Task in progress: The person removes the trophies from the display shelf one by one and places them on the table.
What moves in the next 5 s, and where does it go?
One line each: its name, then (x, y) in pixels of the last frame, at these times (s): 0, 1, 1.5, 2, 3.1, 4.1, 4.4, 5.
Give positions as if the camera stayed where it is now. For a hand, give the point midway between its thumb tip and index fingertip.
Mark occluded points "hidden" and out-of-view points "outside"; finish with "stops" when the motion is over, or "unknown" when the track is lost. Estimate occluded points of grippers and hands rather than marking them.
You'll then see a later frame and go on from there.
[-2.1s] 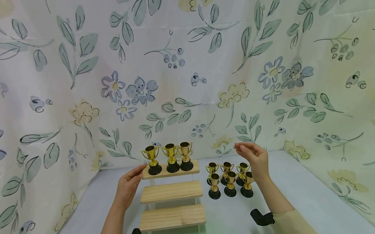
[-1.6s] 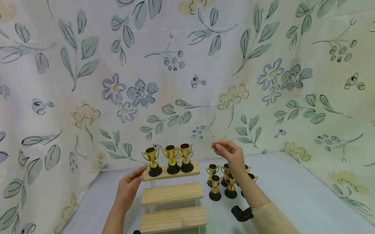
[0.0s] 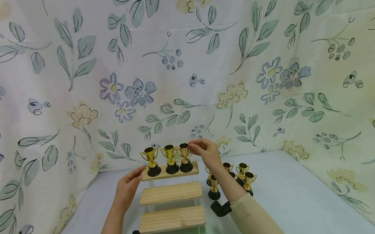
small rose-gold trophy: (185, 157) (199, 158) (208, 161) (213, 168) (217, 189) (218, 197) (218, 200) (217, 201)
right hand: (190, 145) (206, 147) (216, 150) (222, 157) (223, 177) (224, 186) (223, 189) (223, 191)

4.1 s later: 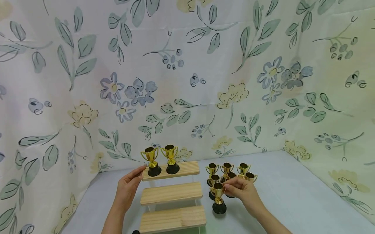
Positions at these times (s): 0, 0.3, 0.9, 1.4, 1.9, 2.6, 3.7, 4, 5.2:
right hand: (225, 187) (224, 190) (224, 192) (225, 193) (224, 191) (224, 184) (204, 162) (192, 154) (175, 147)

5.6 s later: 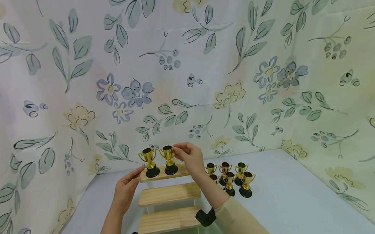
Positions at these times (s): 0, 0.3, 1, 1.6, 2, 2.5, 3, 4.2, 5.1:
small gold trophy: (169, 159) (170, 160) (181, 159) (203, 159) (217, 163) (227, 171) (233, 174) (237, 191) (236, 197)
right hand: (173, 148) (173, 148) (186, 148) (211, 148) (225, 152) (235, 160) (241, 164) (242, 181) (243, 187)

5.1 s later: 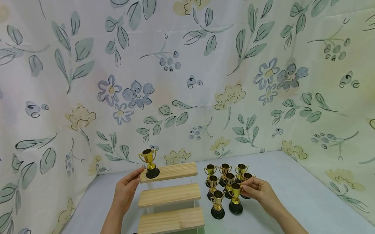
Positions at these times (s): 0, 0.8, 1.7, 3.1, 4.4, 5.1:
right hand: (242, 188) (243, 190) (242, 186) (206, 158) (158, 150) (152, 150)

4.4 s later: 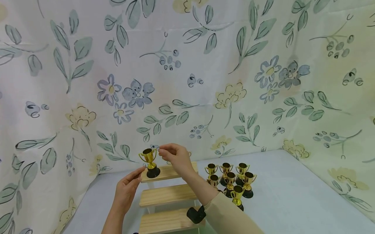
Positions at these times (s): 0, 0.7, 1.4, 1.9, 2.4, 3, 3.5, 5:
small gold trophy: (151, 162) (151, 163) (157, 161) (173, 160) (186, 163) (209, 163) (226, 165) (256, 177)
right hand: (158, 150) (152, 150) (159, 148) (177, 148) (192, 150) (217, 151) (234, 154) (265, 167)

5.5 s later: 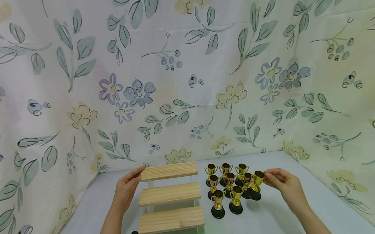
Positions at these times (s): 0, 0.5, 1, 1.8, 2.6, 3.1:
small gold trophy: (257, 185) (254, 192) (254, 195) (253, 198) stops
right hand: (265, 174) (263, 181) (262, 185) (260, 188) (262, 185) unknown

